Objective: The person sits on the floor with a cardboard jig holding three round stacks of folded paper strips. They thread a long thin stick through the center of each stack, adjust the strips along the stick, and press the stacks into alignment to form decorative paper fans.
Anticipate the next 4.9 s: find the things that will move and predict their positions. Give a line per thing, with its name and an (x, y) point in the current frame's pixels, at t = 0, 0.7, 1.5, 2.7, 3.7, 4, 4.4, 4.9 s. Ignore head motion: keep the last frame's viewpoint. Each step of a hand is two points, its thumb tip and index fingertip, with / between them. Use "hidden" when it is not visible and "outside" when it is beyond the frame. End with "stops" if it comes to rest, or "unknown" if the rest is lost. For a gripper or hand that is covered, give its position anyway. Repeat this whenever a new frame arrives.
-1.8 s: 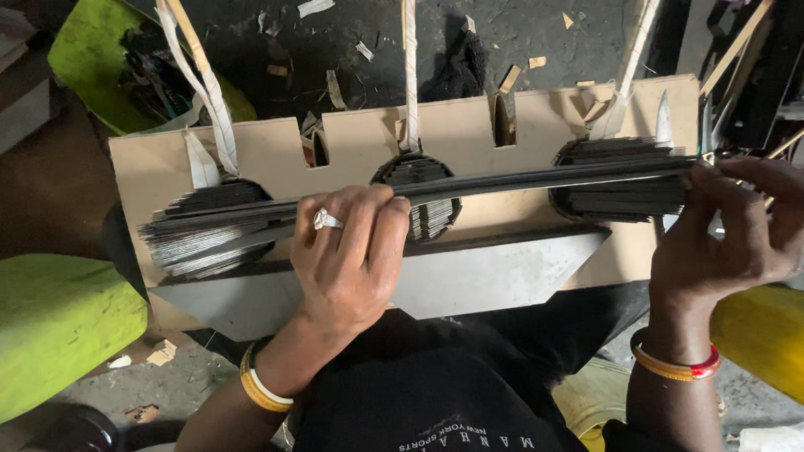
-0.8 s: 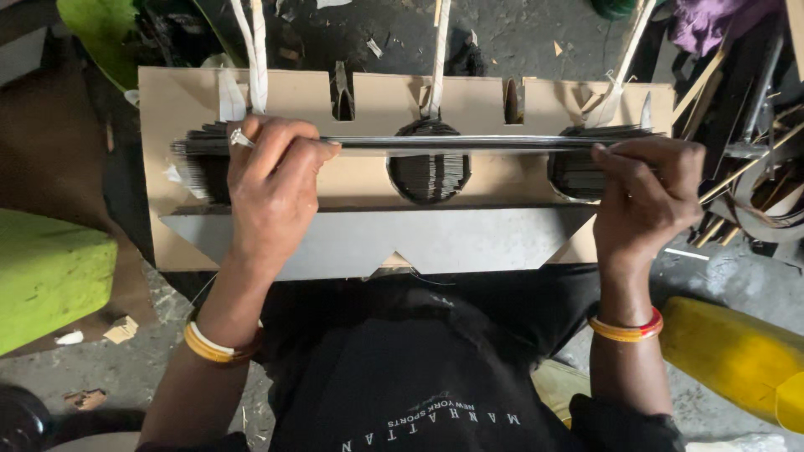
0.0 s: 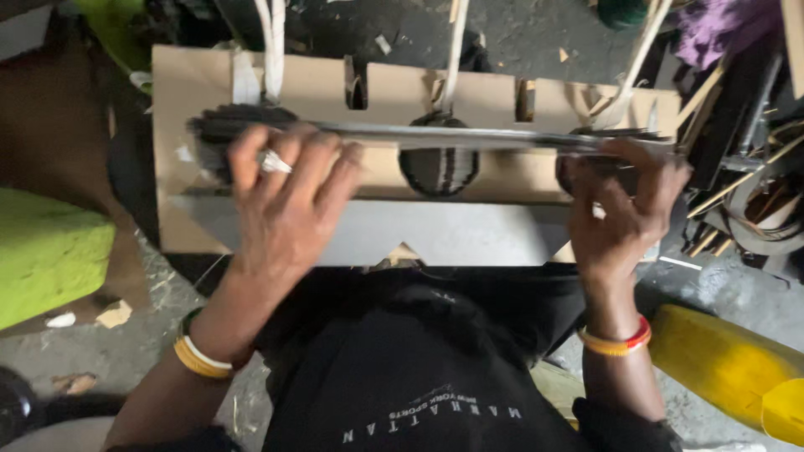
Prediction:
thin grey steel lamination sheet: (404, 226) (399, 221) (387, 166) (420, 140) (424, 143) (426, 141) hidden hidden
left hand: (357, 169)/(348, 154) (386, 260)/(373, 194) (201, 145)/(194, 145) (185, 164)/(186, 155) (239, 143)/(236, 157) (241, 145)/(238, 149) (392, 263)/(377, 191) (386, 263)/(373, 197)
right hand: (567, 176)/(570, 167) (429, 258)/(444, 197) (495, 200)/(504, 196) (498, 148)/(510, 142) (519, 149)/(516, 154) (518, 153)/(510, 146) (433, 259)/(444, 196) (417, 258)/(444, 202)

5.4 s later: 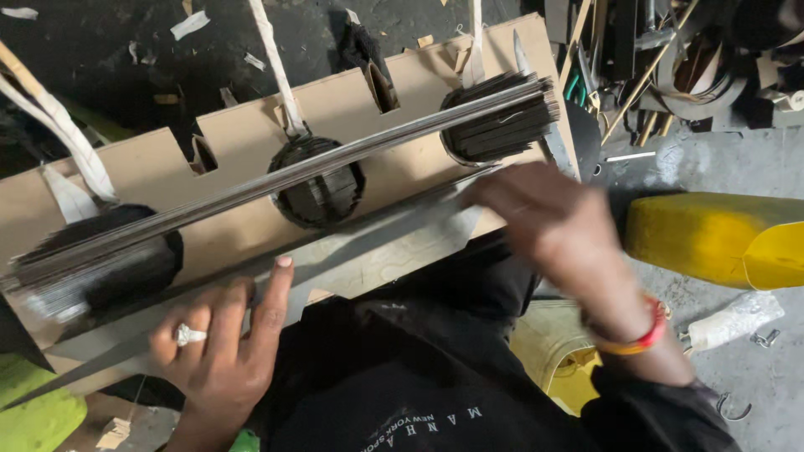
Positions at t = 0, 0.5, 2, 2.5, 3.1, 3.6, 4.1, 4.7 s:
thin grey steel lamination sheet: (301, 269) (318, 184) (306, 180) (299, 172) (294, 175) hidden hidden hidden
thin grey steel lamination sheet: (327, 281) (327, 281) (327, 281) (327, 281) (327, 281) (314, 264) (327, 256) (245, 222)
left hand: (270, 290)/(282, 258) (283, 198)/(312, 157) (295, 187)/(283, 185) (241, 202)/(234, 195) (244, 209)/(235, 204) (323, 301)/(271, 240) (313, 287)/(301, 269) (44, 276)/(21, 291)
right hand: (497, 197)/(470, 195) (581, 77)/(557, 90) (539, 113)/(535, 103) (530, 112)/(516, 108) (502, 113)/(499, 117) (358, 285)/(337, 220) (396, 251)/(410, 229) (383, 196)/(390, 186)

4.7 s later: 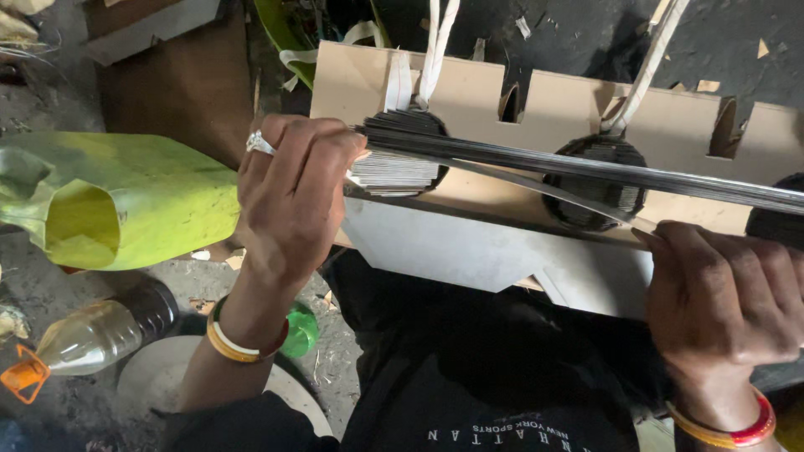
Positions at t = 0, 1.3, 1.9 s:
thin grey steel lamination sheet: (540, 190) (582, 174) (578, 169)
left hand: (358, 139)/(348, 144) (352, 146)/(353, 159) (383, 150)/(392, 150)
right hand: (647, 233)/(665, 229) (685, 189)/(705, 196) (729, 200)/(712, 191)

